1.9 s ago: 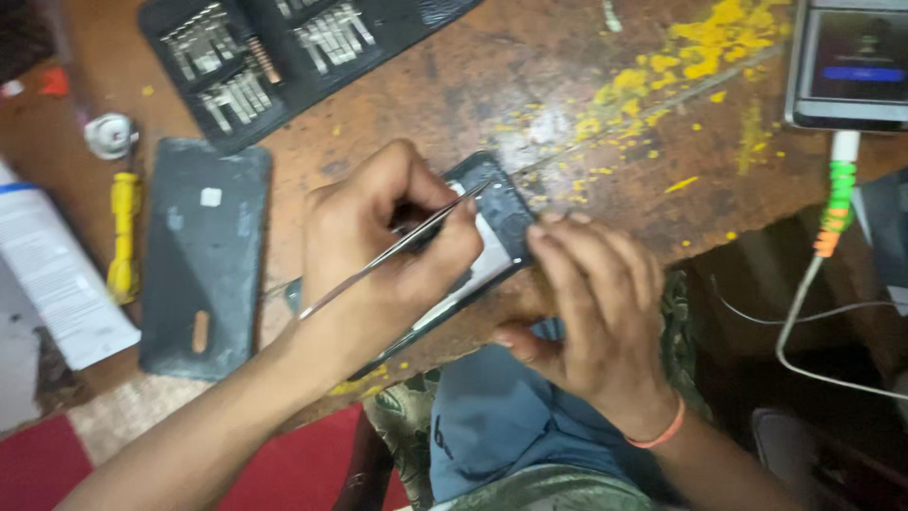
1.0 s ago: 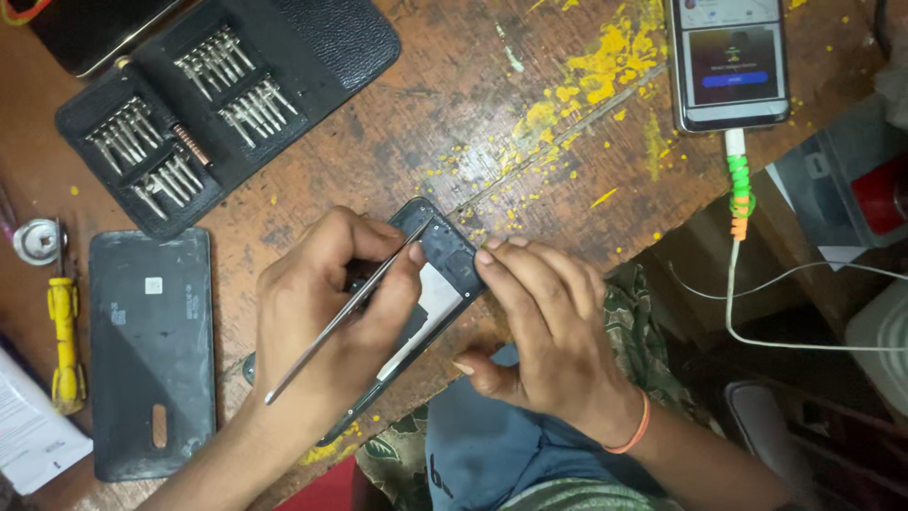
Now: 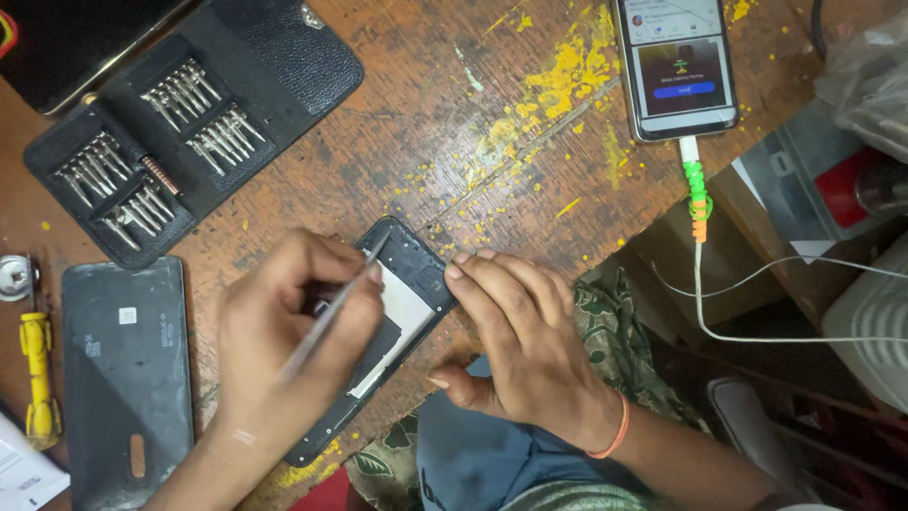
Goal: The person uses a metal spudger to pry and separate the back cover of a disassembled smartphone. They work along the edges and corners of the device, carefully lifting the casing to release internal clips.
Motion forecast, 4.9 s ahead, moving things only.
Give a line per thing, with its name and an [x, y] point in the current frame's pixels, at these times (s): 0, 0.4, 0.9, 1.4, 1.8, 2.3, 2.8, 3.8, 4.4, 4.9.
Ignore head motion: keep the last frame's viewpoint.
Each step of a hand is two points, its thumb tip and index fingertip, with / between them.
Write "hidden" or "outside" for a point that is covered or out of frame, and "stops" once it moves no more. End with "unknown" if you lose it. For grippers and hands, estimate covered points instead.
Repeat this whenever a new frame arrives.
metal tweezers (prying tool): [321, 326] [333, 344] [293, 340] [322, 343] [331, 326] [344, 319] [345, 325] [339, 330] [347, 334] [348, 339]
opened smartphone without back cover: [340, 341] [342, 344] [340, 341] [339, 342] [353, 327] stops
left hand: [376, 277]/[349, 281] [386, 290]/[358, 286] [373, 281]/[352, 277] [382, 294]/[362, 298] [381, 275]/[351, 282] [391, 269]/[362, 274] [391, 272]/[363, 278] [399, 276]/[371, 283] [391, 287]/[360, 288] [395, 282]/[372, 288]
right hand: [434, 379]/[457, 272] [430, 369]/[455, 268] [437, 356]/[452, 266] [438, 358]/[449, 266] [445, 337]/[469, 270] [445, 329]/[454, 248] stops

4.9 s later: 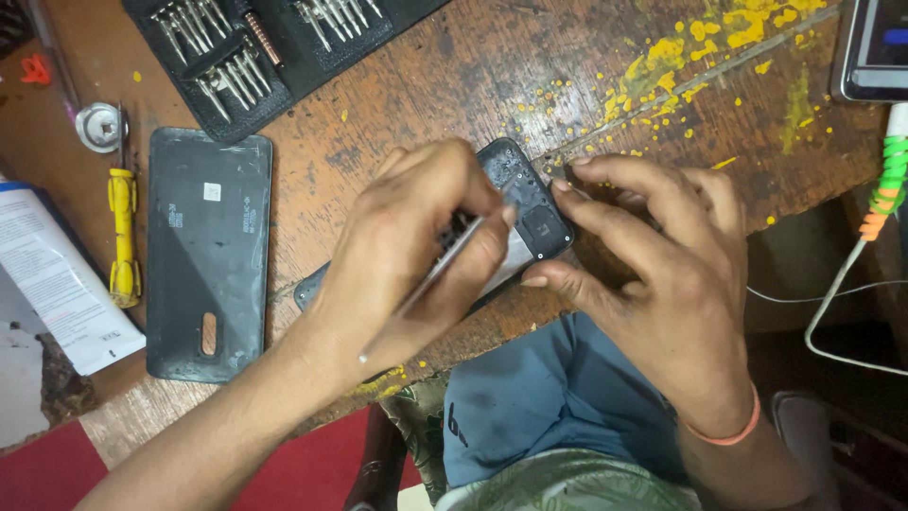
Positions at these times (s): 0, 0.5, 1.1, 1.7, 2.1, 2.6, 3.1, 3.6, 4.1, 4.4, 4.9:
metal tweezers (prying tool): [437, 270] [435, 267] [440, 278] [437, 277] [440, 266] [453, 290] [457, 300] [425, 267] [448, 291] [450, 307] [446, 287]
left hand: [499, 218]/[474, 219] [505, 221]/[474, 217] [500, 241]/[472, 230] [509, 231]/[481, 224] [495, 231]/[463, 225] [508, 245]/[488, 234] [511, 271]/[492, 251] [505, 230]/[487, 216] [510, 250]/[485, 234] [506, 277]/[487, 264] [518, 244]/[482, 246]
right hand: [529, 282]/[565, 198] [528, 280]/[563, 193] [531, 279]/[564, 195] [529, 281]/[566, 192] [527, 279]/[566, 194] [528, 279]/[579, 184] [530, 280]/[573, 193] [530, 280]/[569, 194] [528, 283]/[567, 198] stops

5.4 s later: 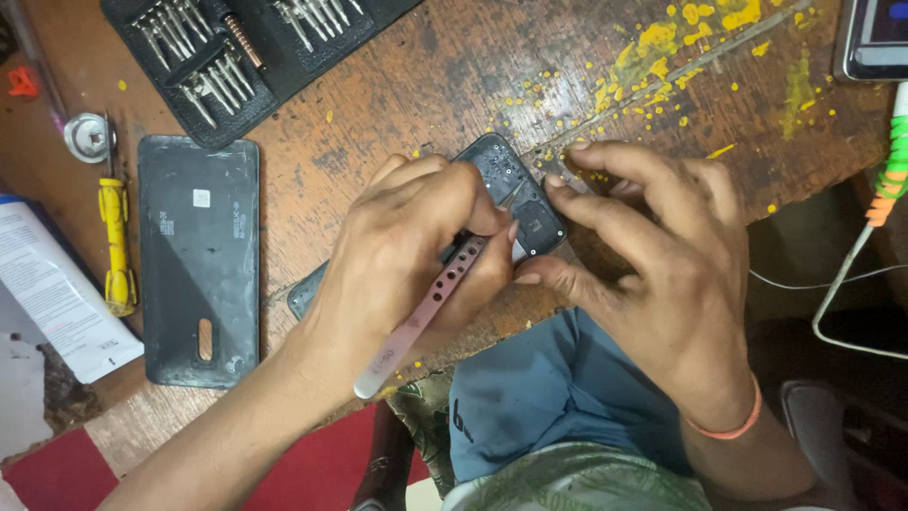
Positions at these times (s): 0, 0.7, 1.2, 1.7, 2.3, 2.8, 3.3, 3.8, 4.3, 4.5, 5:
metal tweezers (prying tool): [440, 290] [436, 290] [442, 291] [452, 308] [455, 306] [453, 307] [458, 308] [423, 272] [428, 264] [422, 264] [424, 287]
left hand: [508, 254]/[481, 244] [495, 252]/[474, 243] [510, 259]/[493, 248] [519, 281]/[504, 256] [523, 275]/[496, 255] [519, 265]/[498, 244] [502, 245]/[479, 229] [479, 221]/[459, 213] [483, 201]/[458, 186] [484, 210]/[458, 207] [485, 220]/[457, 214]
right hand: [523, 282]/[557, 191] [523, 277]/[557, 191] [524, 276]/[576, 189] [527, 272]/[587, 209] [536, 265]/[583, 213] [538, 251]/[577, 230] [513, 246]/[570, 175] [515, 252]/[538, 183] [510, 255]/[542, 196] [512, 257]/[546, 201] [512, 252]/[554, 177]

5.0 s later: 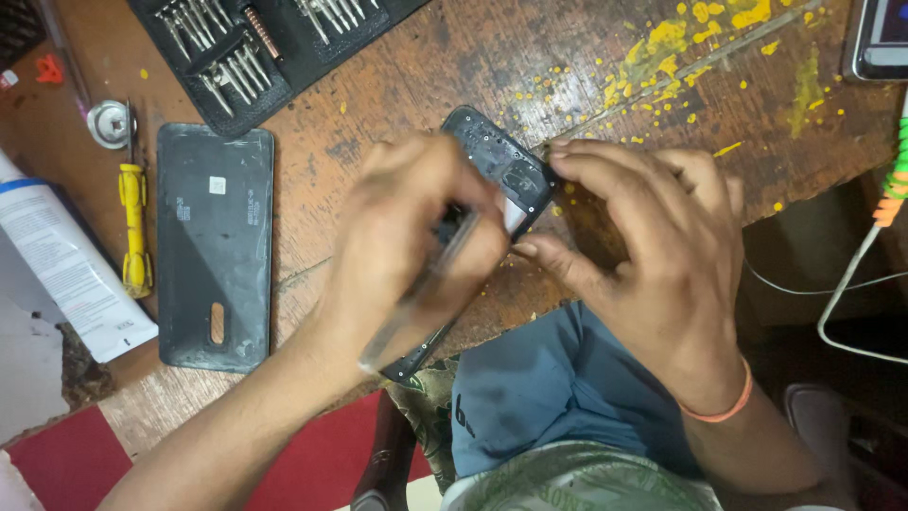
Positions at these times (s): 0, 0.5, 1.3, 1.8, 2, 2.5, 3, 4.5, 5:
metal tweezers (prying tool): [433, 277] [441, 263] [424, 251] [417, 274] [424, 277] [431, 291] [420, 291] [422, 290] [409, 284]
left hand: [494, 213]/[467, 206] [506, 209]/[481, 199] [486, 201]/[457, 202] [483, 225]/[460, 212] [490, 230]/[471, 216] [494, 240]/[474, 219] [488, 243]/[467, 228] [488, 236]/[464, 223] [495, 233]/[470, 224]
right hand: [520, 246]/[563, 172] [524, 250]/[566, 169] [522, 248]/[566, 169] [491, 250]/[543, 160] [490, 252]/[536, 161] [491, 250]/[541, 166] [490, 254]/[540, 165] [491, 253]/[537, 163] [505, 259]/[548, 194]

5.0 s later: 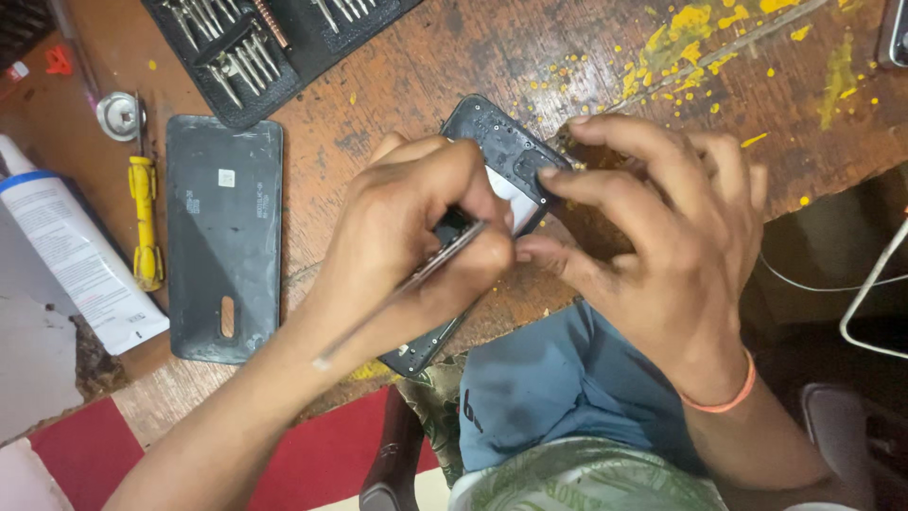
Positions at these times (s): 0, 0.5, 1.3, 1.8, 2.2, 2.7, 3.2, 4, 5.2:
metal tweezers (prying tool): [418, 277] [351, 178] [348, 170] [369, 182] [455, 247] [460, 264] [434, 250] [441, 256] [438, 270]
opened smartphone without back cover: [443, 237] [447, 232] [447, 232] [447, 232] [433, 237] [434, 242] [431, 243] [429, 244] [421, 243]
left hand: [507, 225]/[482, 217] [440, 87]/[410, 105] [433, 68]/[412, 93] [453, 115]/[418, 109] [520, 200]/[493, 193] [517, 208]/[501, 196] [489, 172]/[460, 169] [484, 181]/[463, 176] [490, 181]/[472, 179]
right hand: [517, 253]/[561, 186] [537, 306]/[545, 181] [452, 382]/[459, 148] outside/[502, 422] [556, 244]/[579, 191] [545, 248]/[574, 195] [530, 260]/[539, 166] [531, 257]/[542, 179] [528, 253]/[533, 177]

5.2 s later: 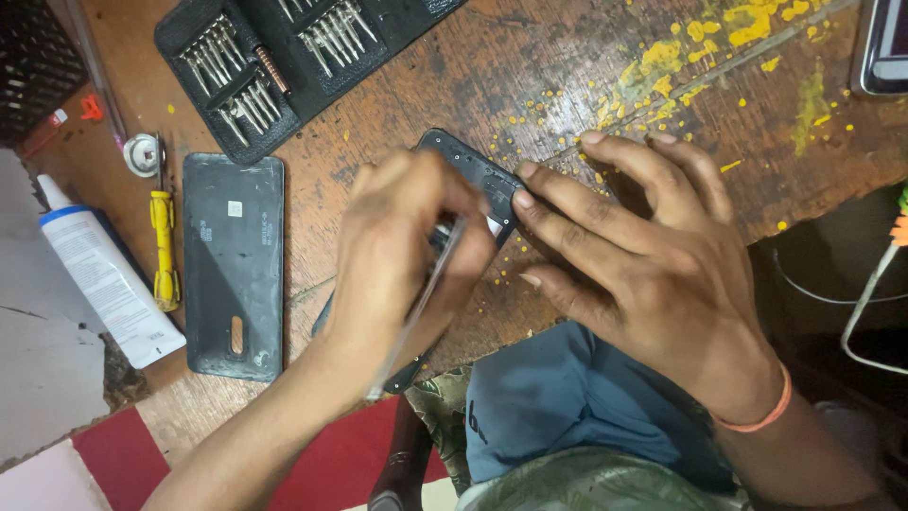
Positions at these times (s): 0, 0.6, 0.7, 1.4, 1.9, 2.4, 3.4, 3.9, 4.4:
metal tweezers (prying tool): [427, 291] [424, 273] [428, 287] [426, 278] [427, 284] [422, 286] [442, 295] [450, 298] [442, 300]
left hand: [476, 206]/[457, 205] [466, 199]/[443, 193] [474, 208]/[448, 199] [473, 209]/[449, 203] [467, 213]/[445, 210] [476, 213]/[462, 207] [500, 254]/[489, 221] [513, 258]/[496, 238] [512, 264]/[494, 239]
right hand: [516, 273]/[521, 200] [519, 275]/[523, 202] [522, 277]/[529, 206] [516, 277]/[523, 202] [517, 276]/[524, 206] [519, 278]/[528, 204] [522, 283]/[555, 233] stops

